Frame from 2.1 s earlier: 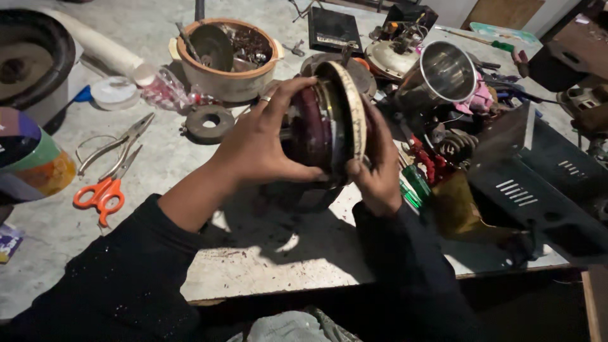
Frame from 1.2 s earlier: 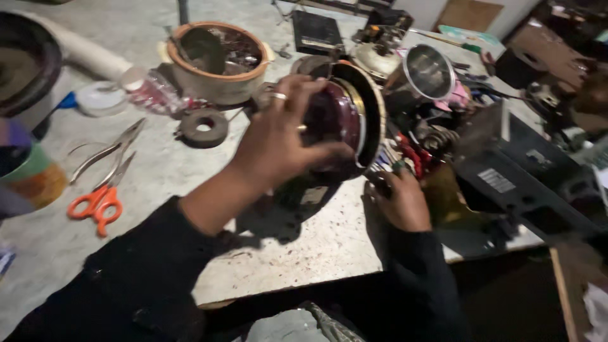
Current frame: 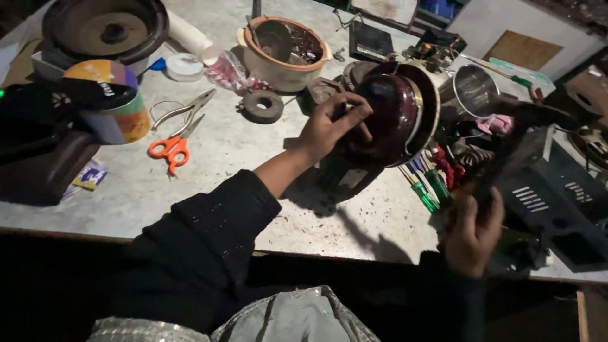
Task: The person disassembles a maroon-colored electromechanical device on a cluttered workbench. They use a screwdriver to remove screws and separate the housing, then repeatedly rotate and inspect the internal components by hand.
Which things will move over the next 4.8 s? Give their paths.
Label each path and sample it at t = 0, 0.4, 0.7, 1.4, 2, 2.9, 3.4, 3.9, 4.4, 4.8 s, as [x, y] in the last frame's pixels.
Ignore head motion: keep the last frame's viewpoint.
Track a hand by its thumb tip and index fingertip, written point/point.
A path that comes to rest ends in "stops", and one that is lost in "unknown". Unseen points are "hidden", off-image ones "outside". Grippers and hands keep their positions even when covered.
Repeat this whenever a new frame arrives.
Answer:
maroon ceiling fan motor: [394, 112] [397, 120] [398, 119] [393, 126] [402, 121] [381, 122] [388, 120] [385, 119] [386, 123] [386, 125]
claw hammer: [506, 154] [455, 155] [454, 153] [465, 163] [597, 132] [402, 188] [407, 184] stops
dark round fan motor cover: [106, 28] [106, 28] [106, 28] [106, 28] [106, 28] [106, 28] [106, 28] [107, 25] outside outside
left hand: [362, 112]/[366, 110] [364, 99]/[375, 115] [361, 95]/[369, 113] [376, 98]/[373, 115] [375, 104]/[366, 122] [394, 100]/[391, 106] [398, 95]/[397, 92] [215, 39]/outside outside outside
right hand: [467, 201]/[484, 188] [440, 212]/[467, 183] [441, 210]/[465, 175] [468, 224]/[478, 184] [538, 226]/[584, 196] [414, 221]/[410, 196] [426, 150]/[453, 123] [426, 125]/[415, 108] [424, 132]/[413, 113] [428, 135]/[414, 114]

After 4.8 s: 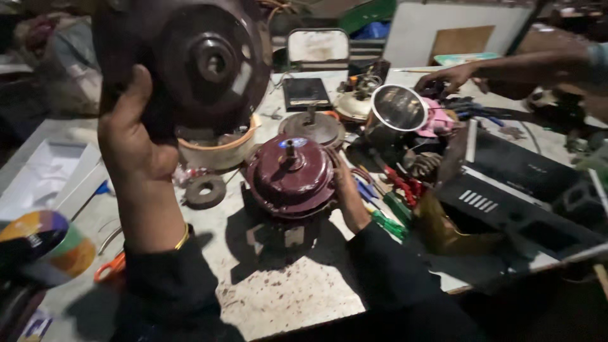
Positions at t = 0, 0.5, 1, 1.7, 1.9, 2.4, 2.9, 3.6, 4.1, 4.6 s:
maroon ceiling fan motor: [292, 174] [304, 186] [301, 184] [283, 190] [296, 189] [295, 177] [295, 164] stops
dark round fan motor cover: [185, 59] [300, 97] [288, 111] [291, 119] [283, 126] [283, 164] [299, 214] outside outside hidden
left hand: [139, 69]/[135, 41] [297, 138]/[315, 134] [281, 142]/[305, 136] [292, 159]/[300, 147] [284, 171]/[290, 158] [292, 188]/[293, 171] [300, 190]/[297, 169] [310, 194]/[299, 161] [300, 197]/[281, 142] [299, 156]/[267, 90]
right hand: [339, 168]/[329, 148] [345, 168]/[340, 148] [344, 172]/[336, 149] [331, 172]/[330, 156] [337, 173]/[334, 152] [341, 171]/[356, 142] [369, 229]/[396, 206] outside outside unknown

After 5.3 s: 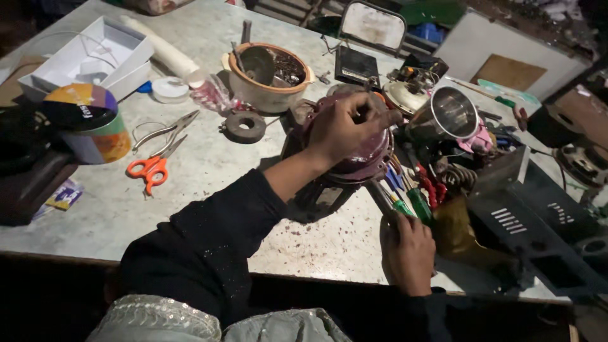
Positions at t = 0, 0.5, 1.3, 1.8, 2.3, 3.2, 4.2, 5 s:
claw hammer: [382, 200] [383, 200] [386, 195] [386, 198] [388, 199] [391, 201] [436, 188] [454, 155]
left hand: [394, 119]/[371, 125] [332, 108]/[319, 142] [330, 116]/[328, 133] [330, 117]/[336, 131] [336, 119]/[340, 131] [337, 114]/[338, 120] [345, 136]/[341, 125] [350, 136]/[347, 127]
right hand: [388, 228]/[396, 210] [396, 233]/[403, 208] [403, 234]/[406, 211] [402, 232]/[406, 215] [404, 234]/[407, 216] [401, 232]/[414, 218] [421, 241]/[450, 209] [441, 230]/[466, 195]

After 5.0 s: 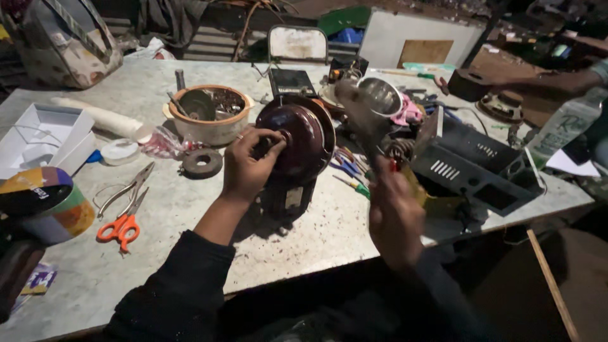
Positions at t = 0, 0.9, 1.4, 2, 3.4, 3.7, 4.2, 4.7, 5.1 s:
maroon ceiling fan motor: [295, 140] [292, 142] [292, 140] [292, 143] [286, 150] [286, 150] [292, 146] [290, 147] [294, 146]
claw hammer: [364, 128] [464, 101] [359, 162] [352, 184] hidden hidden hidden hidden hidden
left hand: [282, 141]/[276, 134] [287, 136]/[282, 126] [287, 149]/[281, 142] [275, 164]/[269, 156] [285, 184]/[271, 137] [283, 184]/[261, 143] [289, 171]/[265, 120] [264, 145]/[249, 131] [297, 169]/[274, 116]
right hand: [376, 191]/[377, 156] [389, 185]/[409, 140] [364, 205]/[366, 178] [364, 209]/[360, 189] [314, 172]/[299, 138] [315, 160]/[299, 137] [320, 141]/[305, 144] [321, 155]/[303, 146] [320, 154]/[302, 141]

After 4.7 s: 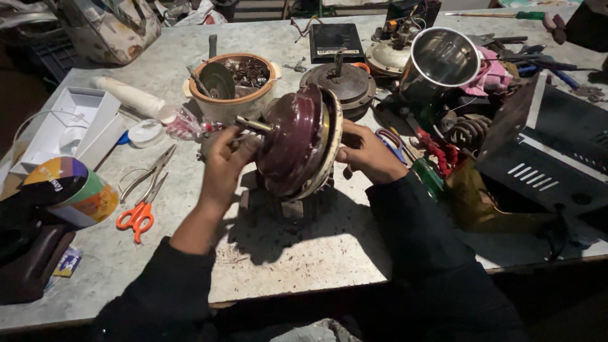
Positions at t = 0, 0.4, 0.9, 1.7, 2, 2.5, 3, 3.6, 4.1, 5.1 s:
maroon ceiling fan motor: [299, 143] [300, 144] [304, 146] [293, 139] [296, 139] [293, 134] [289, 137] [284, 138] [299, 138] [296, 133]
left hand: [259, 143]/[254, 120] [290, 182]/[273, 104] [284, 155]/[264, 108] [267, 172]/[265, 120] [279, 161]/[277, 140] [281, 170]/[258, 156] [270, 186]/[235, 96] [275, 187]/[252, 98] [285, 179]/[271, 94] [294, 177]/[264, 98]
right hand: [337, 155]/[322, 138] [335, 154]/[319, 131] [339, 129]/[341, 130] [300, 201]/[328, 105] [310, 196]/[330, 106] [324, 155]/[320, 103] [317, 169]/[323, 99] [317, 165]/[315, 108] [311, 188]/[335, 102] [312, 178]/[329, 117]

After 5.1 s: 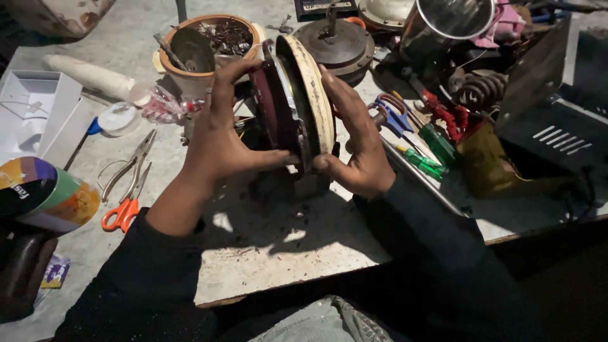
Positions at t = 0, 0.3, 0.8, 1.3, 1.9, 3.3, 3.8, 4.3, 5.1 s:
maroon ceiling fan motor: [293, 106] [294, 105] [290, 104] [286, 106] [285, 107] [279, 108] [295, 107] [306, 103] [310, 110]
left hand: [293, 158]/[249, 65] [291, 158]/[252, 66] [285, 162]/[250, 65] [281, 168]/[249, 64] [277, 148]/[241, 64] [258, 156]/[231, 60] [286, 159]/[256, 59] [284, 169]/[248, 45] [309, 147]/[281, 70]
right hand: [315, 160]/[331, 84] [314, 156]/[333, 83] [307, 158]/[327, 83] [310, 174]/[328, 72] [310, 174]/[321, 79] [325, 156]/[326, 70] [341, 148]/[333, 64] [362, 138]/[337, 64] [347, 158]/[352, 64]

